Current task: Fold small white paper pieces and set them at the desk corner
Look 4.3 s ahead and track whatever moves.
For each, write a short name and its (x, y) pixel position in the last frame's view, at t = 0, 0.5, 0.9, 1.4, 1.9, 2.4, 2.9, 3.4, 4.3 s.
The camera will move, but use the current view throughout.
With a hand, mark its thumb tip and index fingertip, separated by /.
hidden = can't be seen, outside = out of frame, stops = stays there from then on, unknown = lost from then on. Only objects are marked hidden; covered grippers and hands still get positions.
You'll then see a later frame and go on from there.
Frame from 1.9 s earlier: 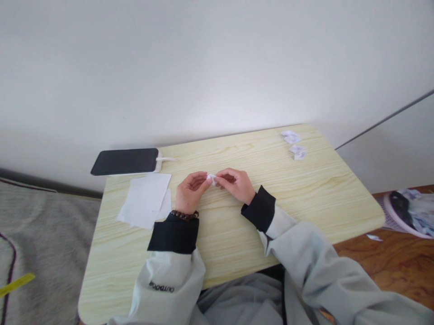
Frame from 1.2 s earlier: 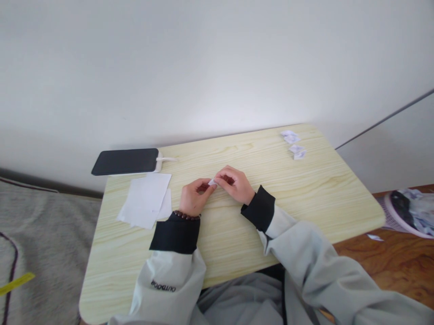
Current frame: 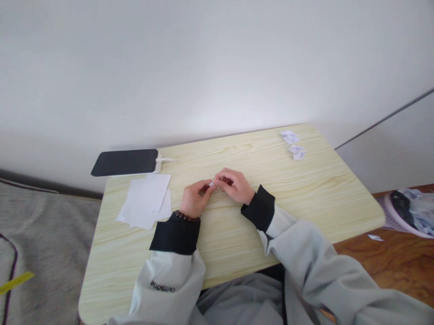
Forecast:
small white folded paper boat: (212, 184) (215, 185) (211, 178) (211, 183) (212, 184) (213, 186) (212, 186) (213, 185) (211, 175)
left hand: (216, 186)/(216, 185) (213, 183)/(215, 184) (212, 180)/(209, 177) (216, 184)/(213, 182) (212, 184)/(212, 182) (212, 184)/(210, 181) (212, 184)/(210, 182) (212, 184)/(209, 182) (204, 177)/(199, 177)
right hand: (213, 182)/(214, 186) (215, 180)/(214, 182) (215, 180)/(214, 178) (214, 183)/(211, 181) (214, 181)/(212, 183) (214, 181)/(212, 183) (214, 182)/(212, 184) (215, 181)/(213, 183) (221, 172)/(220, 173)

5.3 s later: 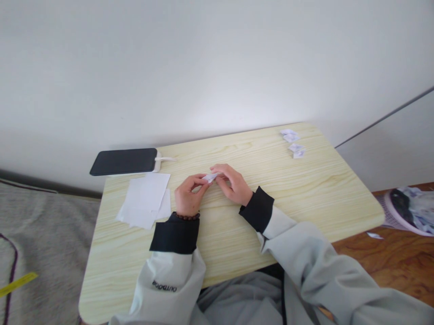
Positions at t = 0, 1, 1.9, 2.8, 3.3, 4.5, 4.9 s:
right hand: (218, 180)/(210, 175) (214, 180)/(213, 179) (217, 181)/(213, 181) (215, 185)/(213, 185) (216, 181)/(214, 182) (214, 183)/(214, 182) (215, 178)/(214, 179)

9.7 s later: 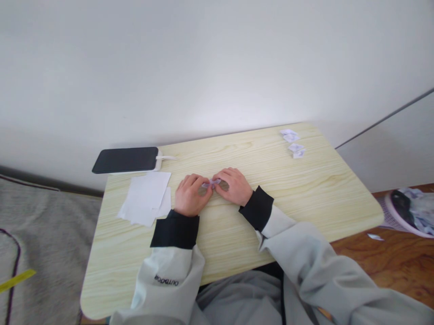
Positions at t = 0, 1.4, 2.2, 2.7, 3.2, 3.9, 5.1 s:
small white folded paper boat: (212, 183) (209, 182) (222, 171) (268, 164) (303, 162) stops
white square paper sheet: (155, 189) (155, 189) (155, 189) (155, 189) (155, 189) (155, 189) (146, 190)
left hand: (209, 185)/(210, 184) (203, 185)/(202, 182) (204, 183)/(203, 180) (208, 184)/(210, 182) (212, 186)/(216, 182) (210, 186)/(214, 183) (158, 187)/(160, 185)
right hand: (215, 185)/(213, 182) (215, 184)/(214, 179) (232, 170)/(231, 172) (278, 164)/(277, 164) (314, 163)/(314, 161) (265, 172)/(262, 169) (223, 183)/(219, 181)

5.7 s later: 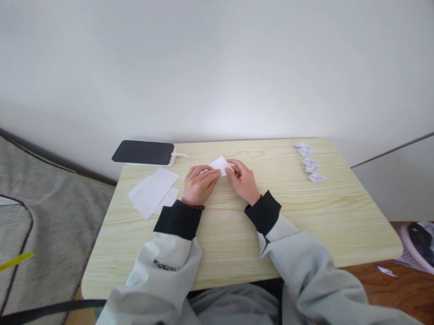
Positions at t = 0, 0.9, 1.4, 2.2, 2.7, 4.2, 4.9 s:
white square paper sheet: (218, 168) (221, 177) (220, 177) (221, 178) (221, 179) (222, 181) (222, 186)
left hand: (218, 177)/(221, 175) (214, 169)/(214, 171) (212, 167)/(213, 172) (218, 170)/(216, 172) (219, 172)/(217, 172) (219, 173)/(216, 174) (221, 177)/(220, 179)
right hand: (229, 168)/(228, 161) (231, 168)/(225, 167) (230, 173)/(221, 169) (227, 173)/(222, 171) (227, 174)/(223, 171) (226, 175)/(222, 173) (225, 179)/(224, 181)

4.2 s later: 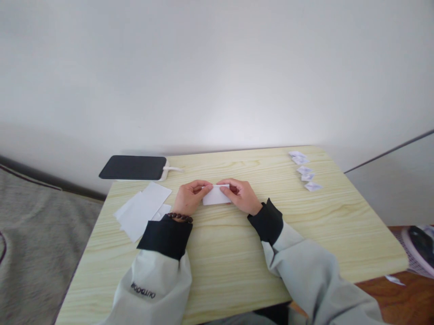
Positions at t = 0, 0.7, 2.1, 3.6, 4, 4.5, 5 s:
left hand: (214, 187)/(211, 187) (215, 191)/(215, 192) (212, 193)/(214, 193) (213, 194)/(216, 195) (212, 190)/(214, 191) (212, 190)/(213, 194) (212, 190)/(213, 187)
right hand: (221, 189)/(217, 186) (220, 193)/(219, 195) (222, 192)/(220, 194) (222, 193)/(222, 194) (226, 191)/(227, 193) (231, 186)/(228, 188) (225, 188)/(227, 186)

